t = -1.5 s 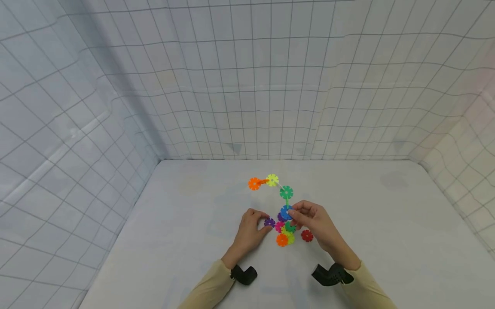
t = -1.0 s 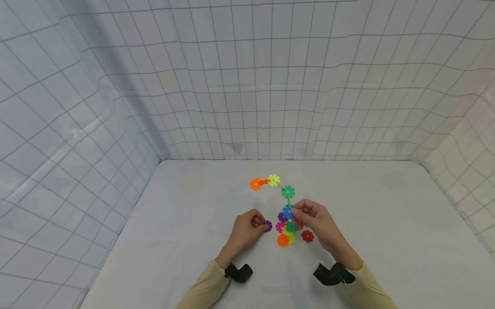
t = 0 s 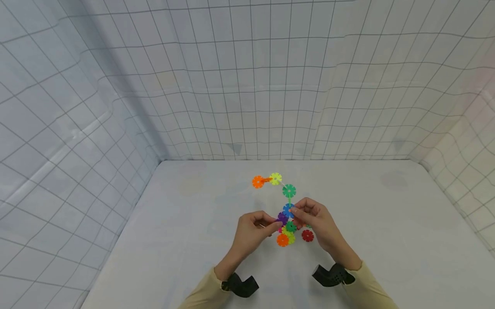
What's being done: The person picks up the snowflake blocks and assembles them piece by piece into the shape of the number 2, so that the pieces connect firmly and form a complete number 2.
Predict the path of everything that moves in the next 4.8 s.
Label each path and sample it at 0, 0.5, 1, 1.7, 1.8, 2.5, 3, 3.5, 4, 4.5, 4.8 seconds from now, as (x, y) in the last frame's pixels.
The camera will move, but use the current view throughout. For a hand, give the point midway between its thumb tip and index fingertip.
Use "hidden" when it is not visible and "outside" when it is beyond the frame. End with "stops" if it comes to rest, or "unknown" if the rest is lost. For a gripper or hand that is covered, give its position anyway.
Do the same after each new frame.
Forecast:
multicolored snowflake block chain: (276, 179) (283, 174) (273, 180) (276, 179) (276, 180) (273, 179) (276, 180) (277, 181) (289, 175) (284, 178) (283, 178)
blue snowflake block: (288, 210) (288, 208) (291, 210) (302, 211) (302, 211) (293, 210) (288, 213) (289, 214) (300, 206) (293, 209) (292, 210)
right hand: (285, 211) (285, 211) (287, 209) (295, 209) (295, 209) (288, 210) (285, 215) (286, 216) (294, 207) (289, 209) (287, 210)

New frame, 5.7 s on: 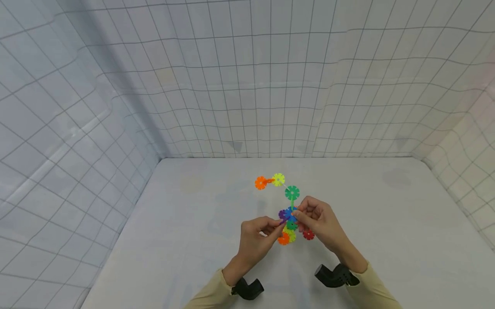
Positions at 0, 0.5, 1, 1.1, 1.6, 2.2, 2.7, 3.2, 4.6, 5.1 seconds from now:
multicolored snowflake block chain: (278, 179) (278, 182) (280, 182) (290, 176) (285, 177) (280, 178) stops

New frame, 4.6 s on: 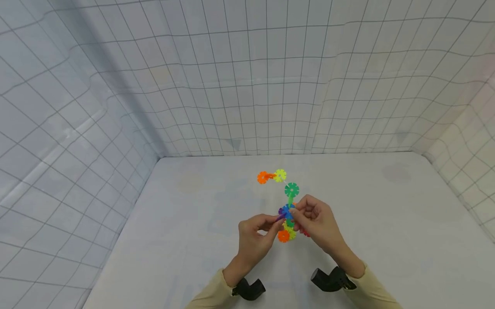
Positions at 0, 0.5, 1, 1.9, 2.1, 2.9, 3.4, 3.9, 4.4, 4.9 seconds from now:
multicolored snowflake block chain: (280, 175) (277, 177) (294, 167) (258, 186) (251, 193) (241, 189) (235, 188) (240, 190) (242, 193) (241, 196)
blue snowflake block: (288, 211) (289, 211) (300, 202) (279, 220) (275, 225) (269, 248) (272, 225) (278, 220) (277, 223) (274, 224)
purple snowflake block: (282, 216) (282, 217) (278, 220) (267, 228) stops
left hand: (275, 222) (276, 222) (272, 222) (267, 211) (268, 213) unknown
right hand: (285, 213) (286, 212) (294, 204) (276, 222) (273, 226) (265, 243) (265, 223) (273, 218) (271, 222) (269, 227)

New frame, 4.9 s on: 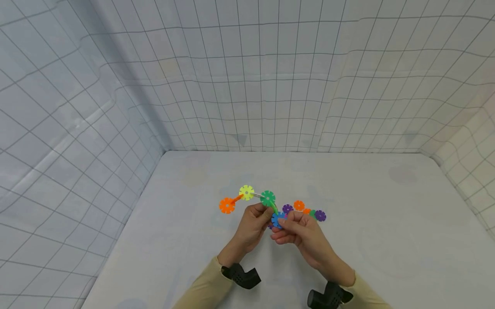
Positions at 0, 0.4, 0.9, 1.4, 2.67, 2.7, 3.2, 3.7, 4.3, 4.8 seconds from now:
multicolored snowflake block chain: (247, 192) (251, 188) (242, 191) (243, 195) (245, 200) (245, 200) (253, 193) (265, 179) (269, 178) (275, 174)
blue snowflake block: (278, 221) (279, 221) (279, 221) (283, 216) (282, 221) (282, 221) (281, 221) (289, 210) (290, 208) (293, 205)
purple snowflake block: (271, 226) (271, 226) (271, 226) (271, 226) (271, 226) (271, 226) (271, 226) (272, 222) (275, 218) (283, 213)
left hand: (267, 209) (267, 210) (263, 205) (264, 208) (268, 213) (268, 213) (270, 210) (266, 221) (267, 218) (273, 218)
right hand: (273, 224) (274, 225) (274, 223) (277, 218) (267, 227) (268, 226) (276, 222) (285, 212) (286, 208) (287, 206)

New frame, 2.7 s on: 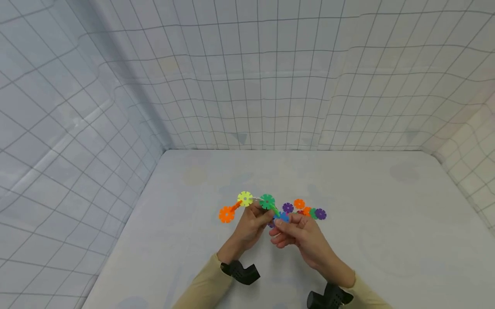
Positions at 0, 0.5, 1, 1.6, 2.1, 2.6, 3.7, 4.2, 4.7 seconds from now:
multicolored snowflake block chain: (245, 199) (254, 192) (265, 178) (270, 177) (275, 172) (271, 174) (272, 176) (285, 168) (276, 175)
blue snowflake block: (282, 220) (282, 220) (289, 208) (290, 207) (293, 204) (289, 206) (290, 206) (299, 200) (292, 206)
purple snowflake block: (272, 223) (272, 223) (272, 221) (276, 216) (283, 211) stops
left hand: (268, 212) (270, 209) (266, 220) (267, 216) (273, 217) (275, 218) stops
right hand: (268, 225) (276, 221) (285, 210) (287, 206) (288, 204) (285, 208) (288, 206) (295, 200) (289, 206)

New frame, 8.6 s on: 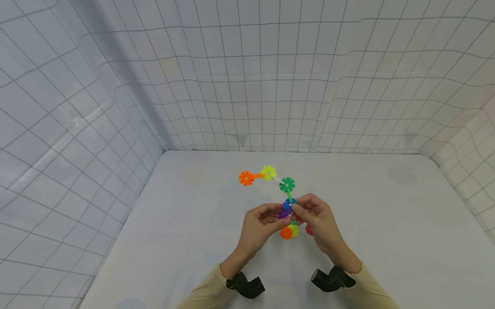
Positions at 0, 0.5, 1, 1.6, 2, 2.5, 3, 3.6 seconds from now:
multicolored snowflake block chain: (268, 173) (271, 173) (271, 172) (282, 165) (283, 164) (284, 163) (284, 162) (280, 165)
blue snowflake block: (290, 204) (293, 202) (293, 200) (299, 199) stops
purple snowflake block: (285, 214) (288, 210) (290, 209) (293, 206) stops
orange snowflake block: (286, 233) (286, 233) (287, 232) (284, 219) (284, 217) (285, 217) (285, 215) (284, 212)
left hand: (279, 213) (275, 210) (280, 232) (275, 220) stops
right hand: (286, 207) (289, 203) (289, 202) (294, 199) (296, 197) (296, 198) (296, 197) (293, 200)

